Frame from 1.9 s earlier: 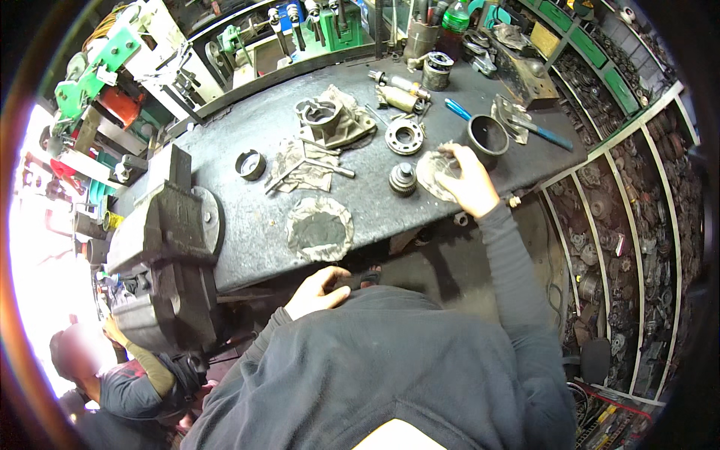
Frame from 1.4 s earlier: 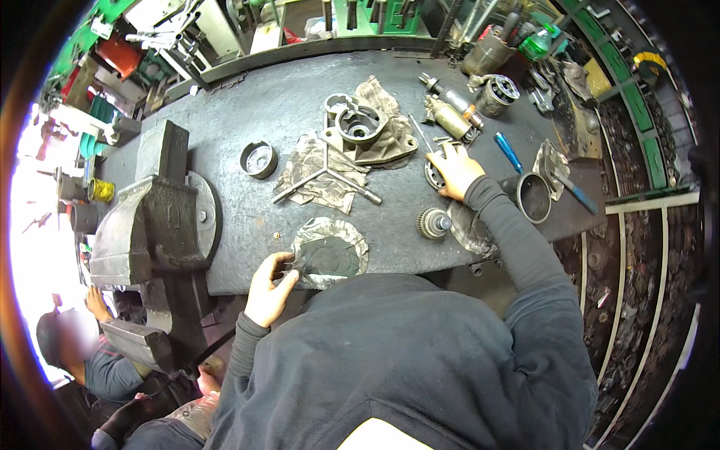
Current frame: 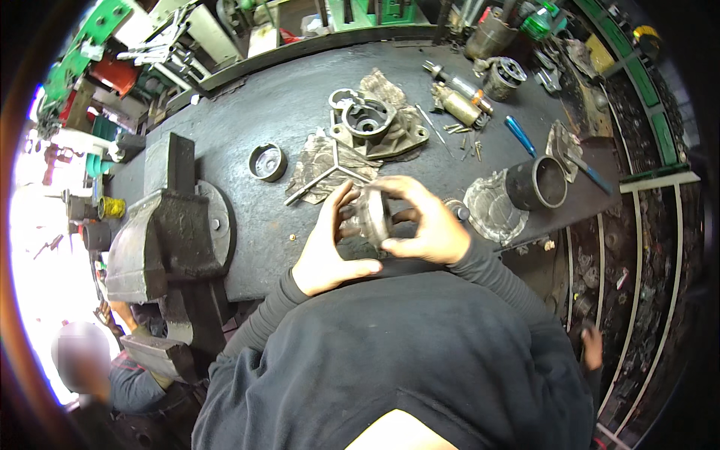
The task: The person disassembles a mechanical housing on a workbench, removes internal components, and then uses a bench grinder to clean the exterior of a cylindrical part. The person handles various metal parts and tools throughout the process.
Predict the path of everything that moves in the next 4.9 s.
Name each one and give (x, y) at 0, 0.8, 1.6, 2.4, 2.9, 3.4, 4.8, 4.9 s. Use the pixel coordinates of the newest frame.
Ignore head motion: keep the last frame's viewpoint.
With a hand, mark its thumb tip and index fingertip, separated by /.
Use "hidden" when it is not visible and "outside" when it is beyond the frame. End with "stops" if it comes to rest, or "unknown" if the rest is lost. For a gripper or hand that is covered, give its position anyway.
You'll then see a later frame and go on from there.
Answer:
round flanged metal bearing bracket: (369, 217) (340, 243) (332, 238) (252, 255) (248, 272) (253, 273) (271, 265) (271, 265)
large cast metal starter housing: (371, 124) (371, 124) (362, 123) (334, 204) (393, 190) (397, 207) (400, 221) (400, 222)
left hand: (381, 270)/(347, 181) (339, 267)/(343, 219) (349, 258)/(322, 210) (272, 265)/(234, 234) (268, 283)/(230, 250) (272, 286)/(232, 250) (335, 275)/(330, 271) (336, 277)/(331, 273)
right hand: (387, 245)/(376, 184) (445, 138)/(446, 113) (363, 136)/(362, 88) (361, 230)/(328, 154) (407, 172)/(368, 164) (407, 178)/(367, 172) (460, 216)/(416, 178) (461, 218)/(416, 179)

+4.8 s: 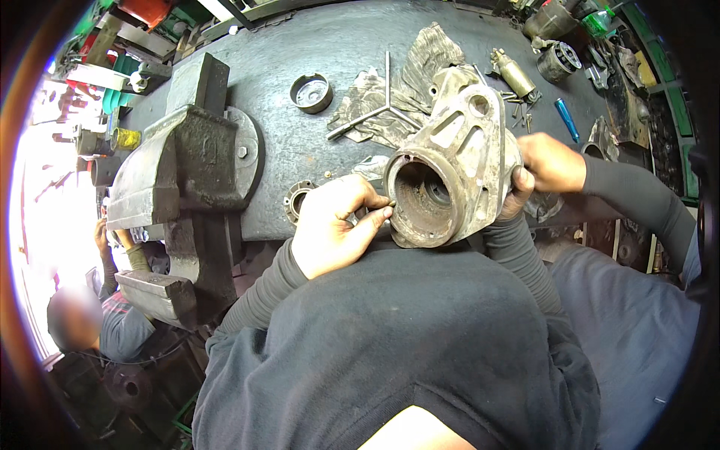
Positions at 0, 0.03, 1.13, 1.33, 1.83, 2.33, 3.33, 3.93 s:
large cast metal starter housing: (453, 166) (454, 167) (459, 160) (464, 161) (458, 170) (582, 163) (599, 163) (599, 163)
small metal bolt: (389, 204) (390, 204) (389, 189) (393, 188) (396, 189) hidden hidden hidden
left hand: (383, 210)/(379, 204) (384, 212)/(379, 206) (381, 194)/(380, 185) (387, 198)/(385, 183) (382, 188)/(382, 179) (413, 180)/(412, 160) (416, 193)/(417, 180) (405, 199)/(405, 186)
right hand: (522, 170)/(476, 126) (523, 172)/(477, 126) (526, 178)/(494, 118) (533, 178)/(497, 124) (550, 176)/(516, 126) (609, 190)/(590, 143) (495, 200)/(493, 190) (590, 189)/(589, 175)

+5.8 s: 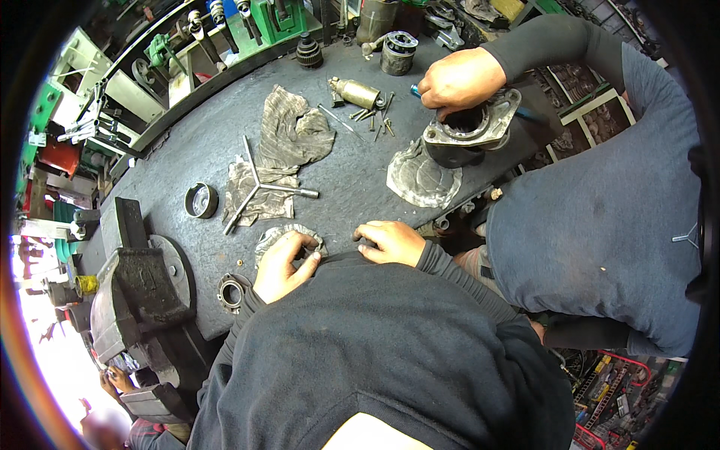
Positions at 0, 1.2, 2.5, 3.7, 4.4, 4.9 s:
right hand: (360, 251)/(359, 237) (360, 160)/(373, 132) (408, 169)/(434, 141) (342, 243)/(336, 226) (336, 241)/(334, 223) (333, 240)/(327, 224)

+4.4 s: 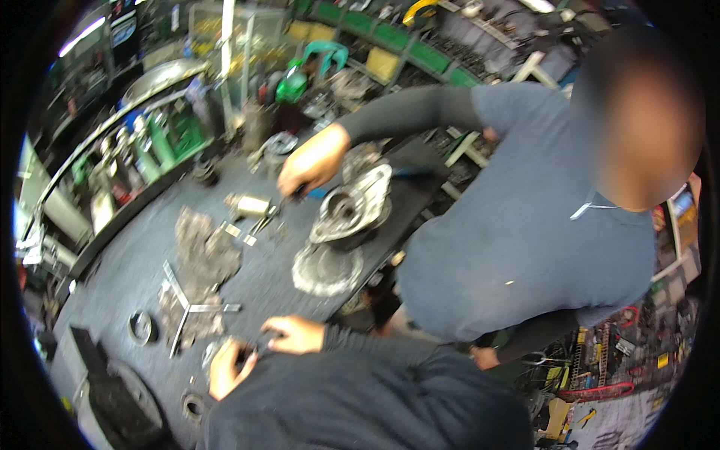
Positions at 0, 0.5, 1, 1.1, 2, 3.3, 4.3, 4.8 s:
large cast metal starter housing: (352, 206) (352, 206) (352, 206) (352, 206) (352, 206) (346, 201) (228, 314) (232, 338)
left hand: (257, 358)/(249, 351) (248, 354)/(242, 349) (256, 355)/(248, 349) (255, 359)/(248, 352) (278, 357)/(268, 350) (258, 385)/(245, 387) (207, 400)/(179, 392) (218, 398)/(185, 364)
right hand: (270, 344)/(264, 328) (268, 342)/(259, 329) (384, 265)/(394, 247) (535, 241)/(550, 226) (382, 226)/(402, 204) (375, 214)/(375, 169) (247, 293)/(214, 256) (249, 322)/(218, 322)

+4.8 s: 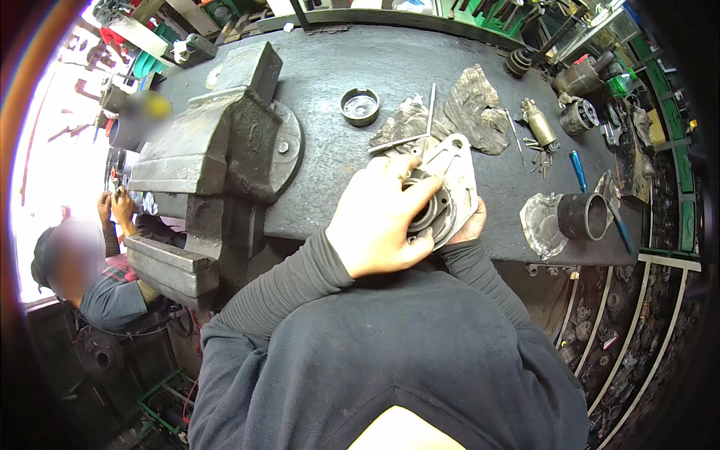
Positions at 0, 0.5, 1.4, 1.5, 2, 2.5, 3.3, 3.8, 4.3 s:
round flanged metal bearing bracket: (422, 205) (499, 209) (532, 198) (522, 198) (508, 201) (491, 206) hidden hidden hidden
large cast metal starter housing: (442, 193) (463, 192) (536, 190) (527, 191) (502, 182) (495, 183) hidden hidden hidden
shallow black metal end cap: (360, 107) (360, 107) (354, 106) (356, 107) (540, 191) (522, 187) (477, 216) stops
brass-colored cylindrical solenoid: (540, 126) (540, 126) (540, 126) (540, 126) (540, 126) (540, 126) (540, 126) (537, 133) (553, 109)
left hand: (422, 231)/(436, 176) (488, 235)/(503, 209) (374, 116)/(349, 88) (375, 111)/(355, 87) (534, 218)/(561, 169) (522, 231)/(522, 144) (473, 241)/(484, 208) (522, 139)/(546, 125) (536, 113)/(548, 103)
right hand: (475, 198)/(444, 170) (471, 189)/(446, 174) (541, 184)/(523, 163) (534, 185)/(515, 164) (502, 179)/(472, 161) (508, 192)/(495, 174) unknown

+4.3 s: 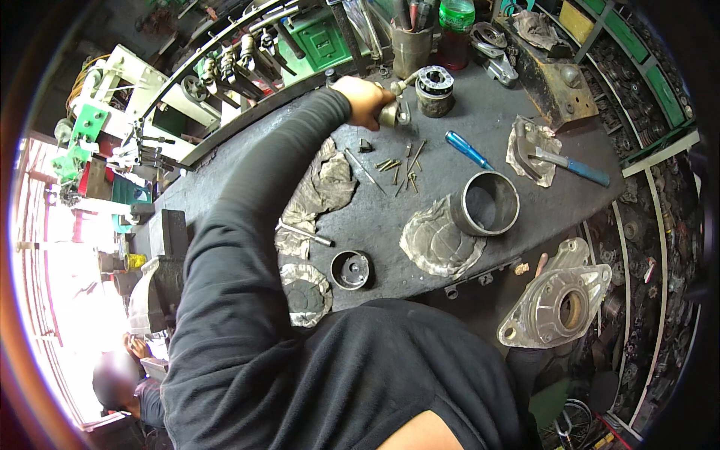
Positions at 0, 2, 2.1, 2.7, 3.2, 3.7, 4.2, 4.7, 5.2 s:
shallow black metal end cap: (351, 270) (351, 270) (351, 270) (351, 270) (351, 270) (351, 270) (351, 270) (351, 270) (332, 279)
brass-colored cylindrical solenoid: (387, 110) (340, 274) (332, 273) (301, 286) hidden hidden hidden (294, 297) (294, 297)
slim metal shift lever: (407, 155) (407, 155) (407, 155) (407, 155) (390, 174) (370, 195) (349, 218) (362, 259) (350, 264)
left hand: (370, 130)/(384, 106) (339, 293)/(330, 267) (336, 292)/(319, 267) (319, 302)/(295, 271) (416, 174)/(407, 154) (415, 155)/(407, 148) (356, 224)/(357, 209) (366, 291)/(347, 247) (347, 293)/(331, 255)

